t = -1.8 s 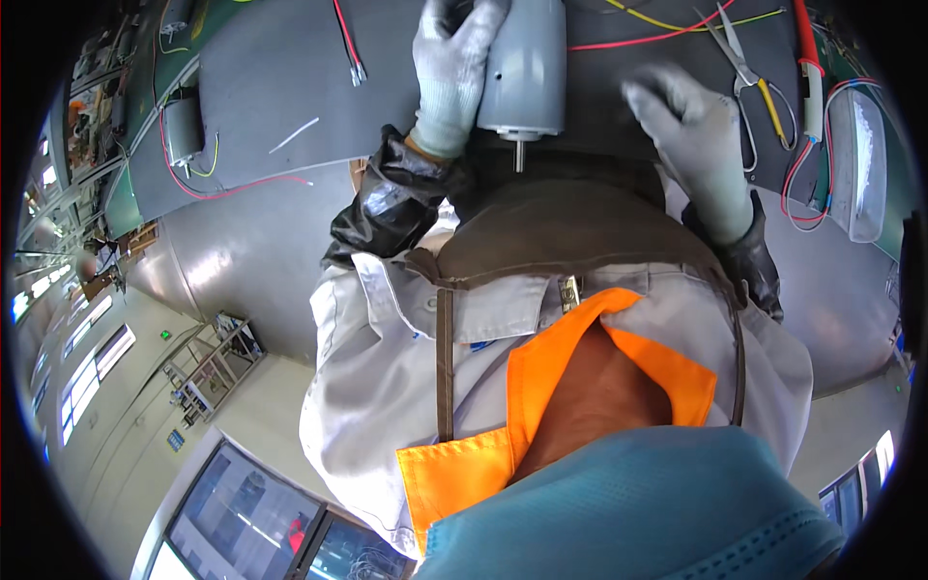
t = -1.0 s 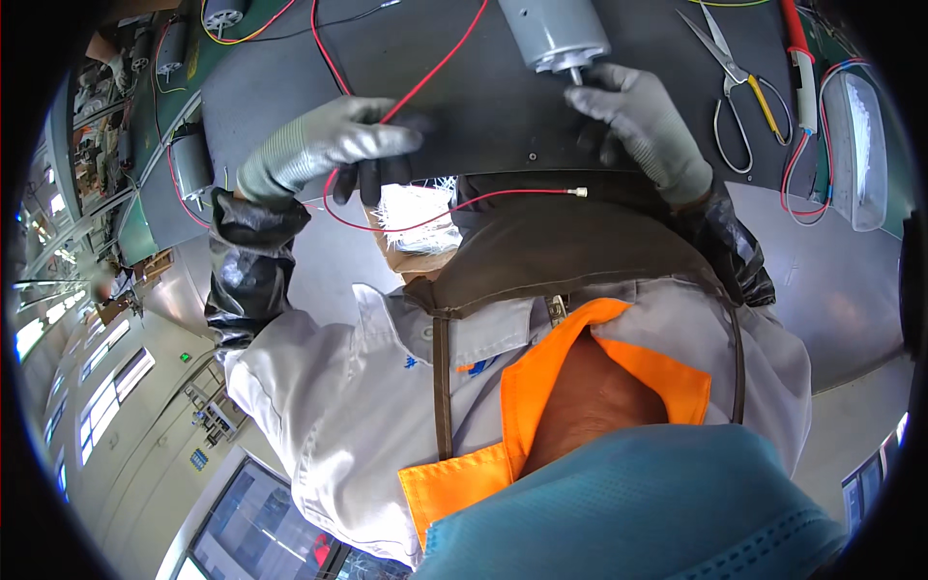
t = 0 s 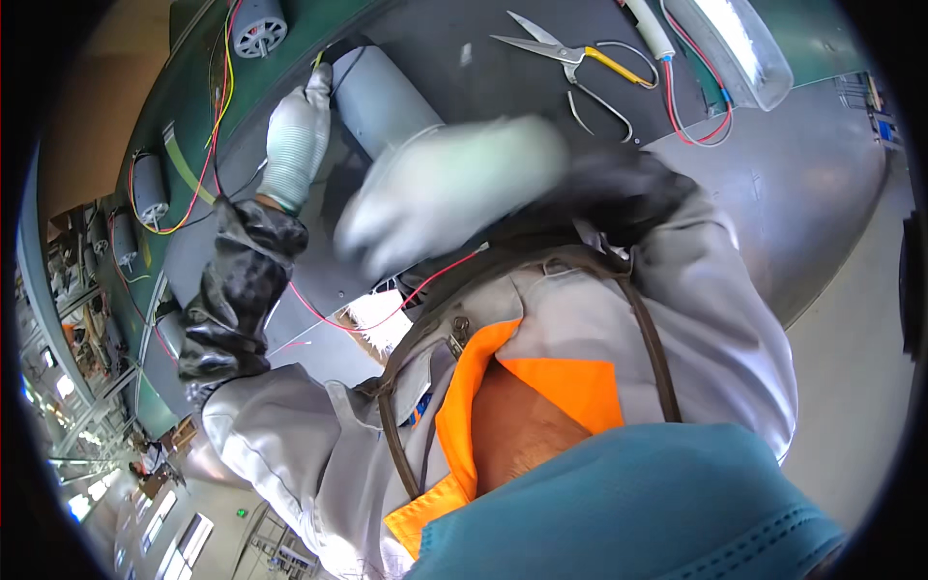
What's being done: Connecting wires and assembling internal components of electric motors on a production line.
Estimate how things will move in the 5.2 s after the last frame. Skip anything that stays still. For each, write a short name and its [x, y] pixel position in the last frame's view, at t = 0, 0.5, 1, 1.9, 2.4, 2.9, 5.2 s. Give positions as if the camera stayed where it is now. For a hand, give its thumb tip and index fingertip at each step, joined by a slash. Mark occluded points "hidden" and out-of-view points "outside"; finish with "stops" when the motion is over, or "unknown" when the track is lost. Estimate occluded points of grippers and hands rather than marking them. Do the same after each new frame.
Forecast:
grey electric motor with wires: [386, 101] [440, 148] [435, 186] [368, 222] [396, 198] [410, 198] [420, 213]
yellow-handled scissors: [574, 58] [574, 58] [574, 58] [574, 58] [574, 58] [574, 58] [610, 106]
white cable tie: hidden hidden outside [562, 49] [439, 124] [473, 125] [485, 118]
left hand: [325, 68]/[321, 96] [416, 106]/[400, 100] [407, 148]/[388, 173] [351, 161]/[366, 175] [408, 123]/[411, 118] [443, 118]/[445, 109] [436, 100]/[440, 46]
right hand: [389, 265]/[359, 245] outside outside [473, 185]/[426, 178] [462, 99]/[445, 84] [460, 99]/[446, 78] [643, 147]/[632, 98]

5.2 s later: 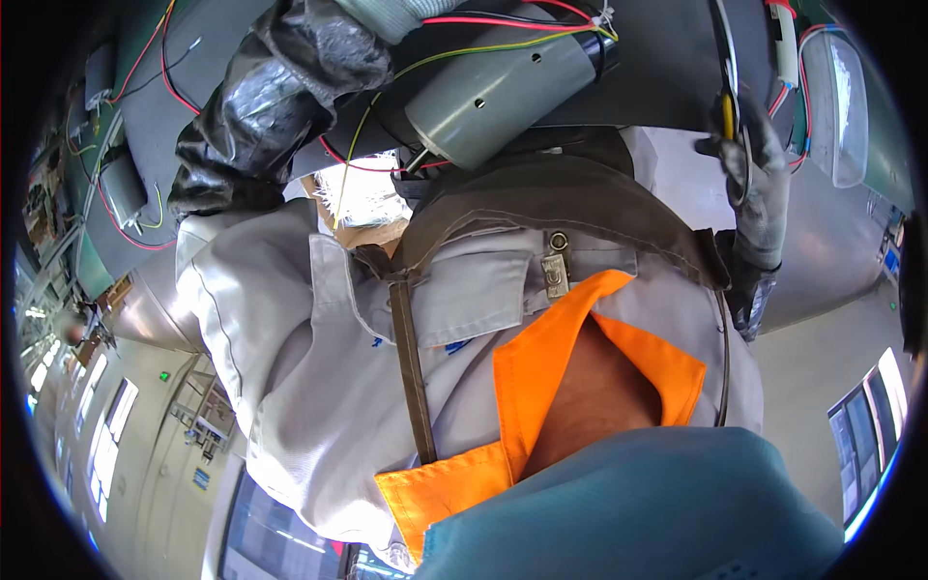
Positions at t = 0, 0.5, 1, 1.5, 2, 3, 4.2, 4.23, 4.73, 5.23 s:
grey electric motor with wires: [503, 94] [515, 82] [530, 61] hidden hidden hidden hidden hidden hidden hidden
yellow-handled scissors: [729, 90] [663, 78] [692, 22] stops
red and white test probe: [784, 29] [784, 29] [784, 29] [784, 29] [784, 29] [784, 29] outside outside [778, 14] outside
blue test lead with clip: hidden hidden hidden hidden [653, 0] [663, 51] [697, 20] [696, 24] [674, 29] outside
white cable tie: [605, 20] [592, 22] outside hidden hidden hidden hidden hidden hidden hidden
left hand: outside outside [515, 74]/outside outside [445, 99]/[467, 103] outside outside outside outside unknown
right hand: [724, 139]/[731, 87] [651, 115]/[670, 54] [567, 42]/[570, 58] outside [601, 2]/outside outside outside outside [771, 51]/[789, 19] outside

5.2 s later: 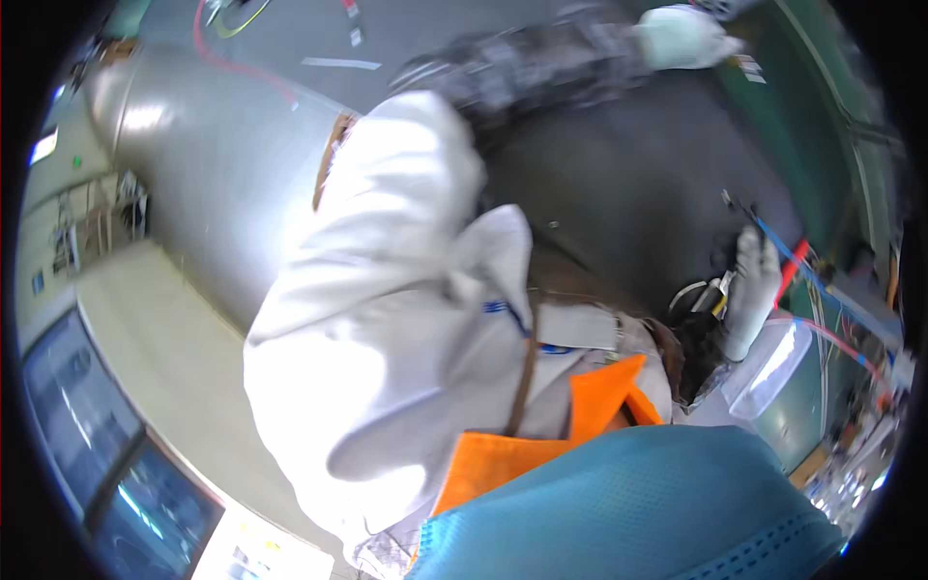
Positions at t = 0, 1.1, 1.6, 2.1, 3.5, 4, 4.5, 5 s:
grey electric motor with wires: hidden outside outside [256, 19] [786, 125] [792, 42] [814, 47] [814, 47]
left hand: [735, 58]/[717, 52] outside outside [252, 23]/[243, 14] [802, 130]/[797, 85] [821, 96]/[804, 62] [644, 97]/[662, 74] [609, 62]/[621, 47]
right hand: [743, 235]/[741, 215] [655, 126]/[639, 104] [650, 123]/[633, 104] [609, 114]/[602, 91] [783, 205]/[819, 243] [738, 174]/[787, 185] [731, 159]/[777, 157] [695, 152]/[706, 127]

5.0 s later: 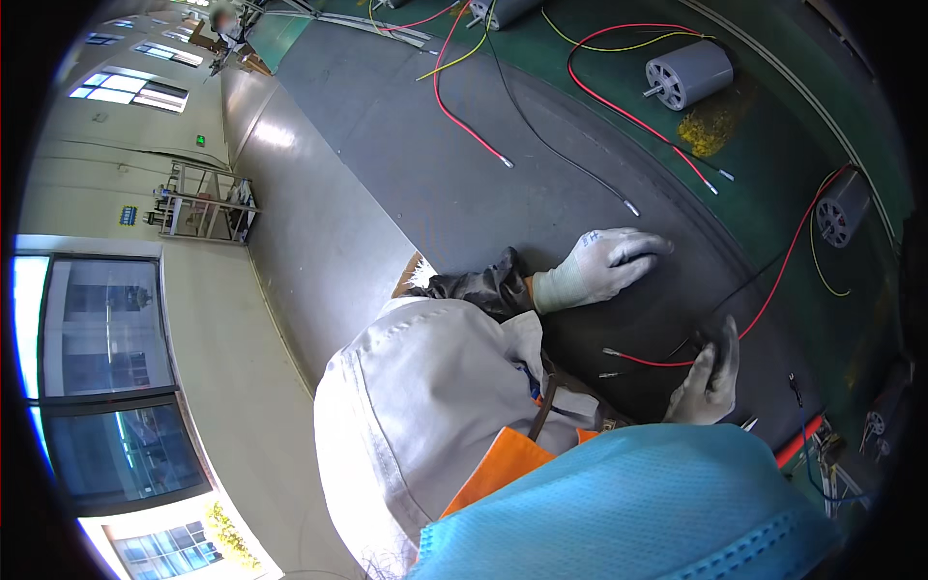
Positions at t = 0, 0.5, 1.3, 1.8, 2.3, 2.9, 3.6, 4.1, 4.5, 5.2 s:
left hand: [649, 265]/[663, 249] [654, 277]/[668, 261] [663, 286]/[679, 270] [667, 291]/[682, 276] [672, 293]/[690, 279] [681, 303]/[696, 288] [687, 308]/[702, 296] [685, 317]/[701, 302] [672, 275]/[685, 266] [669, 389]/[692, 417]
right hand: [709, 350]/[726, 325] [710, 356]/[724, 332] [719, 361]/[730, 337] [719, 364]/[732, 341] [719, 367]/[732, 343] [724, 373]/[737, 349] [725, 377]/[738, 353] [726, 385]/[739, 364] [729, 358]/[753, 340] [808, 379]/[820, 366]

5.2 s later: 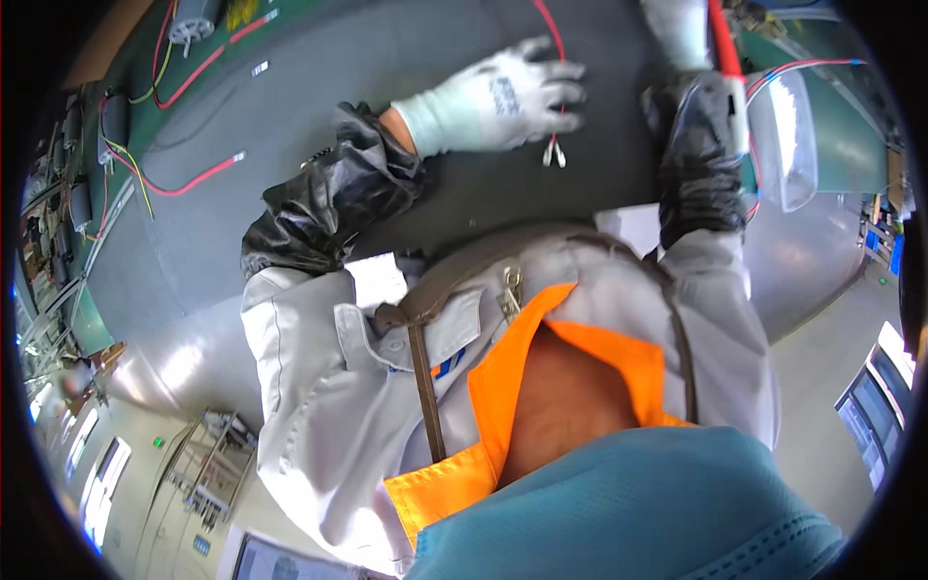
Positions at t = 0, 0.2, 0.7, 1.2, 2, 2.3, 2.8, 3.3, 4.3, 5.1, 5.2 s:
grey electric motor with wires: hidden hidden outside outside [525, 151] [538, 129] [499, 115] [513, 133] [502, 213] [476, 214] [459, 222]
white cable tie: hidden hidden hidden hidden hidden hidden hidden hidden [586, 141] [491, 113] [470, 110]
left hand: [531, 122]/[581, 113] [441, 41]/[451, 20] [287, 10]/outside outside [421, 105]/[443, 98] [411, 79]/[422, 60] [426, 33]/[403, 59] [458, 66]/[434, 79] [487, 73]/[447, 113] [438, 68]/[415, 121] [431, 65]/[416, 120]
right hand: outside outside outside outside [556, 86]/[526, 32] [393, 212]/[404, 200] [777, 107]/[770, 99] [783, 84]/[784, 79] [653, 106]/[612, 70] [554, 72]/[524, 52] [522, 108]/[505, 81]

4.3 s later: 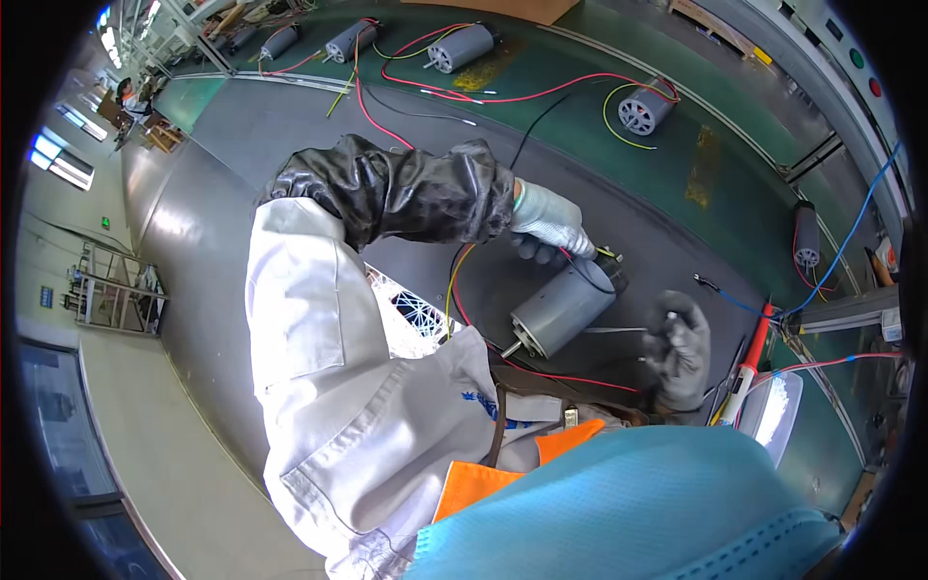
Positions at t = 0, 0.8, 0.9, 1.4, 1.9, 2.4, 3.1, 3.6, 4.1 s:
grey electric motor with wires: [567, 304] [555, 296] [545, 297] [544, 299] [558, 308] [563, 318] [569, 327] [574, 322] [577, 326]
white cable tie: [621, 331] [586, 269] [575, 261] [573, 255] [607, 274] [616, 285] [628, 273] [650, 284] [666, 295]
left hand: [594, 255]/[552, 261] [577, 227]/[538, 246] [575, 222]/[540, 246] [570, 226]/[566, 241] [586, 253]/[592, 250] [614, 262]/[626, 250] [616, 278]/[618, 265] [593, 293]/[611, 291] [634, 305]/[645, 284]
right hand: [676, 325]/[664, 297] [634, 268]/[626, 250] [603, 280]/[605, 259] [595, 278]/[593, 261] [629, 247]/[631, 224] [639, 264]/[640, 255] [663, 243]/[660, 246] [656, 229]/[648, 235] [712, 410]/[730, 385]

